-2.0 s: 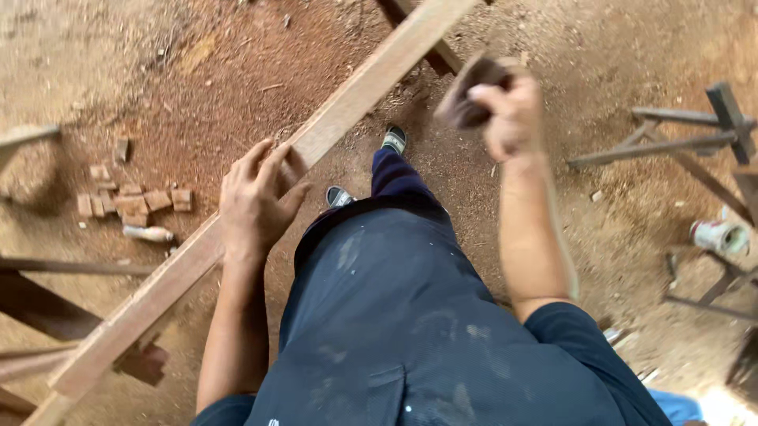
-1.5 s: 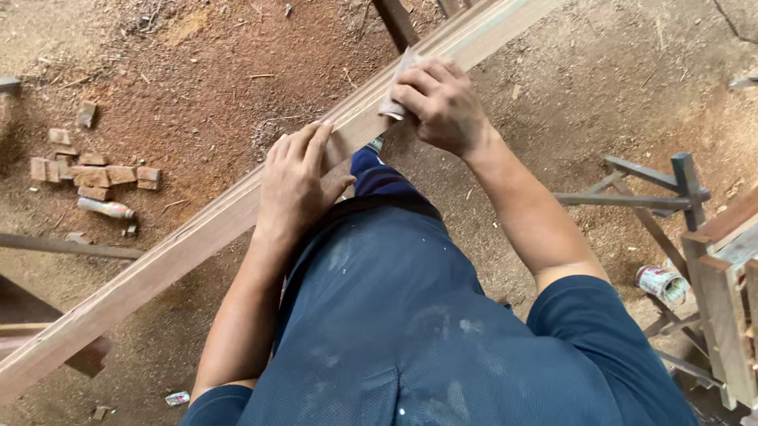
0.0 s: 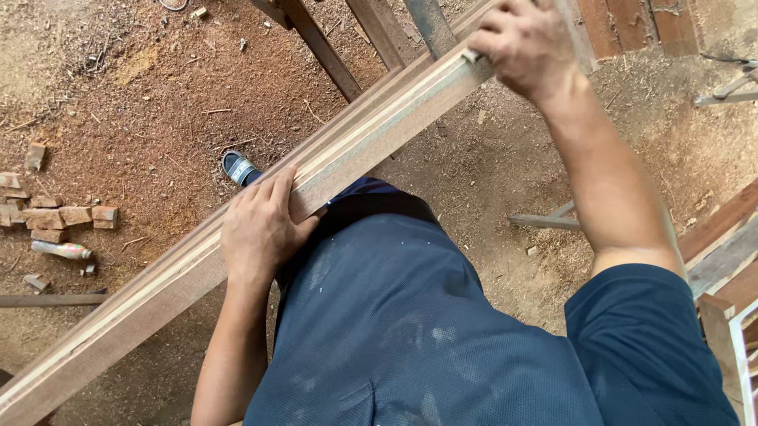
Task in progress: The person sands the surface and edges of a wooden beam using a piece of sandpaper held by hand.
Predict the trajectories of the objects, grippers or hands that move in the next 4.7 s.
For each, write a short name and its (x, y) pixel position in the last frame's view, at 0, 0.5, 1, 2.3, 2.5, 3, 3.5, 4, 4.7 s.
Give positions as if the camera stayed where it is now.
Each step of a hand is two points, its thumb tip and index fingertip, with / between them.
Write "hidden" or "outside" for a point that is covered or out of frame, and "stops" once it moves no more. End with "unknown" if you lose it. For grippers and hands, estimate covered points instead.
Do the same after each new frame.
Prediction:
long wooden beam: (249, 231) (249, 231) (256, 229) (266, 229) (265, 233) (272, 222) (264, 226) (266, 230) (224, 241)
folded piece of sandpaper: (478, 52) (476, 64) (508, 40) (463, 73) (498, 45) (420, 100) (358, 152) (314, 183) (242, 229)
left hand: (321, 222)/(287, 165) (324, 220)/(285, 165) (325, 220)/(287, 164) (329, 218)/(286, 168) (333, 221)/(288, 169) (330, 222)/(288, 170) (328, 221)/(288, 173) (325, 212)/(278, 171) (201, 304)/(152, 291)
right hand: (474, 34)/(482, 42) (462, 43)/(465, 50) (518, 31)/(510, 34) (468, 44)/(468, 57) (478, 40)/(477, 56) (418, 101)/(429, 109) (364, 137)/(368, 147) (322, 167)/(315, 172) (228, 224)/(229, 224)

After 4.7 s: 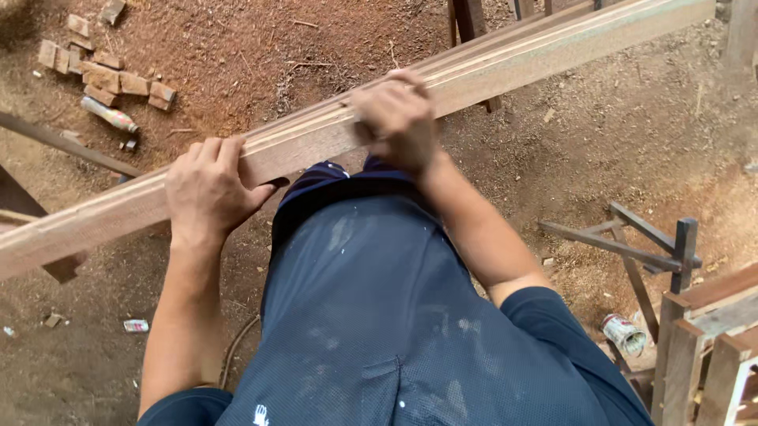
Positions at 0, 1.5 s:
long wooden beam: (322, 134) (284, 150)
folded piece of sandpaper: (365, 121) (324, 134)
left hand: (272, 186)/(237, 149) (291, 189)/(229, 124)
right hand: (357, 108)/(354, 110) (317, 118)/(319, 116)

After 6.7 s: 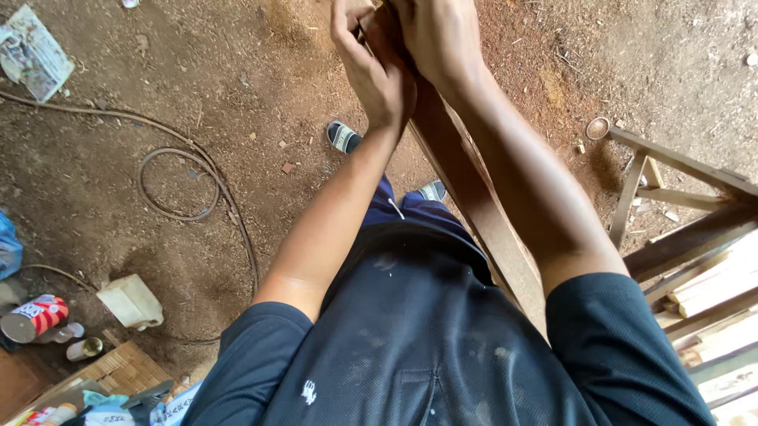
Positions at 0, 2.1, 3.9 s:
long wooden beam: (503, 248) (473, 251) (468, 268)
left hand: (369, 23)/outside (450, 77)/(467, 35) (440, 274)/(504, 273)

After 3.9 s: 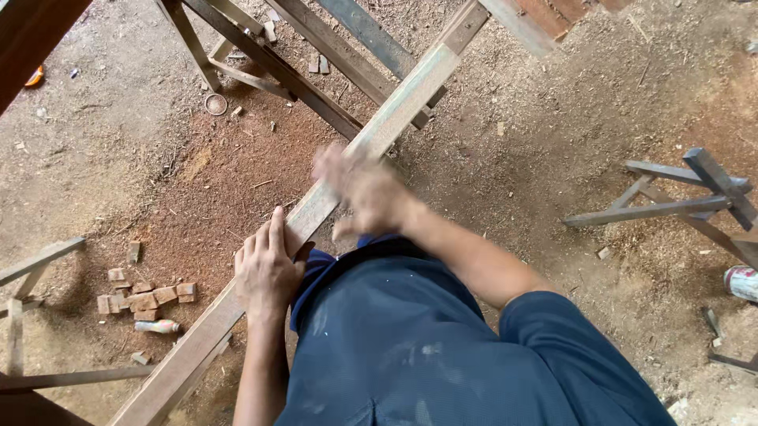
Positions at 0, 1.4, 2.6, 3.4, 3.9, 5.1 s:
long wooden beam: (290, 234) (294, 243) (266, 281) (276, 274) (293, 245) (287, 276)
folded piece of sandpaper: (341, 175) (358, 175) (323, 205) (264, 284) (211, 358) (231, 353)
left hand: (311, 248)/(276, 207) (323, 239)/(285, 220) (274, 272)/(224, 252) (164, 350)/(141, 361) (153, 346)/(137, 352) (154, 384)/(166, 375)
right hand: (347, 201)/(334, 161) (367, 198)/(350, 143) (345, 242)/(312, 190) (292, 308)/(239, 274) (263, 376)/(199, 352) (291, 371)/(223, 364)

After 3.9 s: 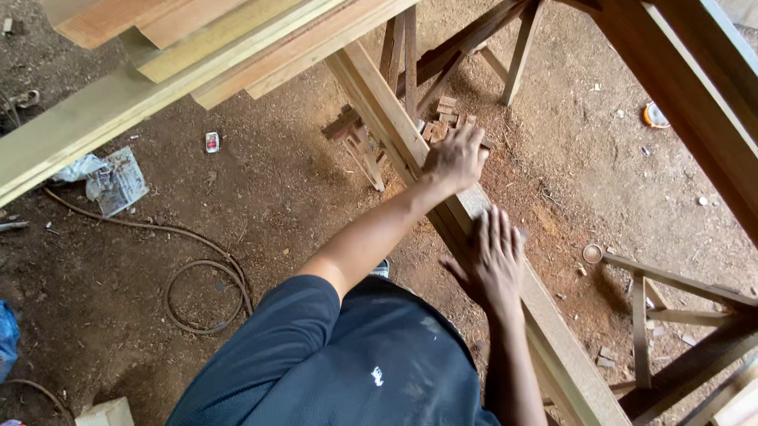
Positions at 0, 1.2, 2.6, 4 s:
folded piece of sandpaper: (486, 227) (501, 265) (504, 276) (495, 248)
left hand: (483, 149)/(477, 127) (460, 146)/(452, 148) (451, 118)/(441, 129) (438, 153)/(449, 148)
right hand: (444, 263)/(493, 217) (454, 305)/(487, 247) (496, 292)/(503, 272) (494, 265)/(497, 250)

